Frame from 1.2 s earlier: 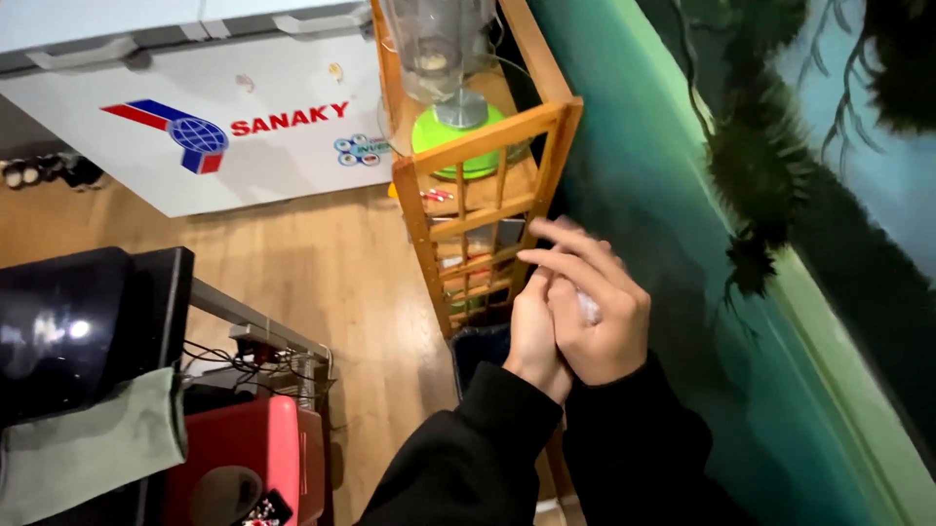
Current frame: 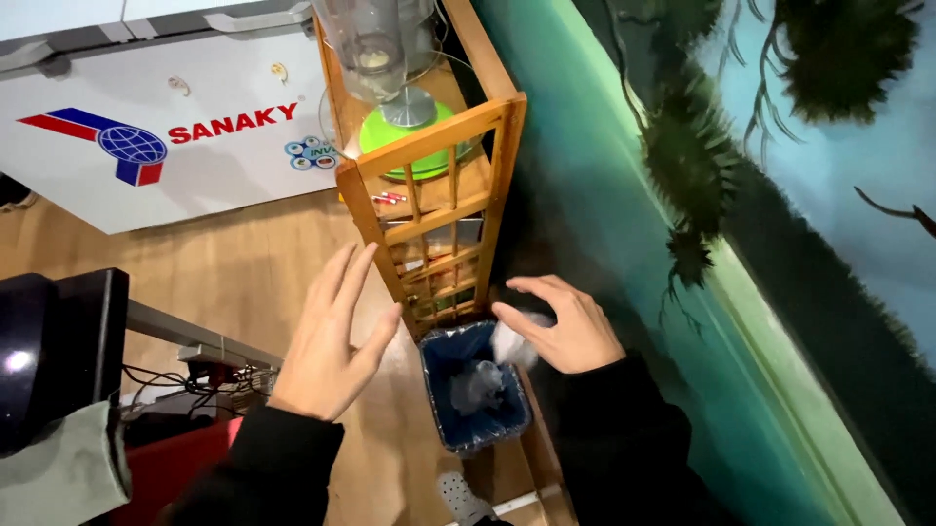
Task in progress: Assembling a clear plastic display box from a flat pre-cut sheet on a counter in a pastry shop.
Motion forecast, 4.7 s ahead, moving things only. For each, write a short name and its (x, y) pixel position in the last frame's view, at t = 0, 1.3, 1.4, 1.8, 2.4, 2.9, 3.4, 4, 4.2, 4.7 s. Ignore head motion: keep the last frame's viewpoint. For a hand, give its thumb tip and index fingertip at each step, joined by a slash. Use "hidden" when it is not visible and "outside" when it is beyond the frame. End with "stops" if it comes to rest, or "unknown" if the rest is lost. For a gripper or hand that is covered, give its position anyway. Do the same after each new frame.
left hand: (401, 312)/(376, 246) outside outside outside outside outside outside outside outside outside
right hand: (502, 300)/(512, 287) outside outside outside outside outside outside outside outside outside

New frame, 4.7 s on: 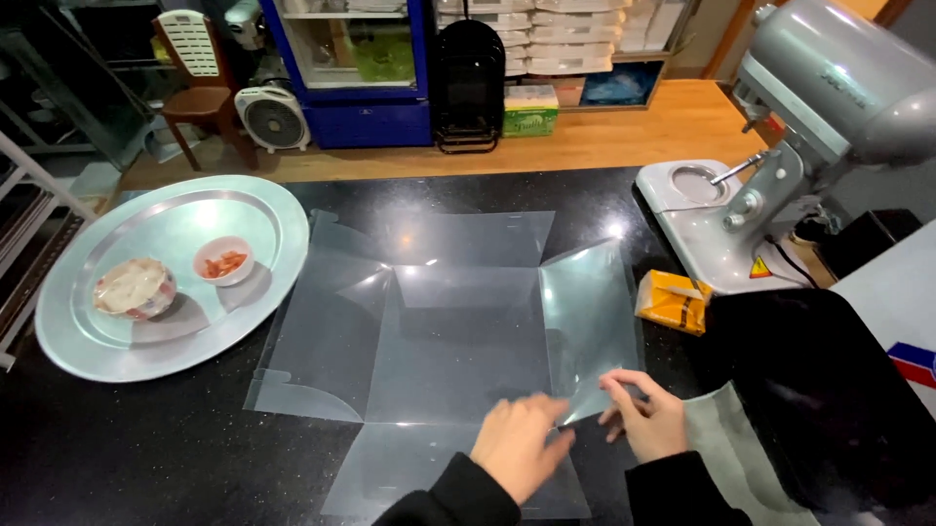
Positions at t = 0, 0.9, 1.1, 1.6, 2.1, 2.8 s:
left hand: (570, 436)/(568, 416) (544, 430)/(552, 436) (545, 433)/(557, 436) (571, 419)/(558, 437) (582, 395)/(583, 395) (650, 395)/(662, 385)
right hand: (606, 382)/(601, 384) (619, 367)/(634, 345) (599, 367)/(601, 346) (593, 368)/(596, 347) (599, 395)/(613, 372) (709, 351)/(654, 315)

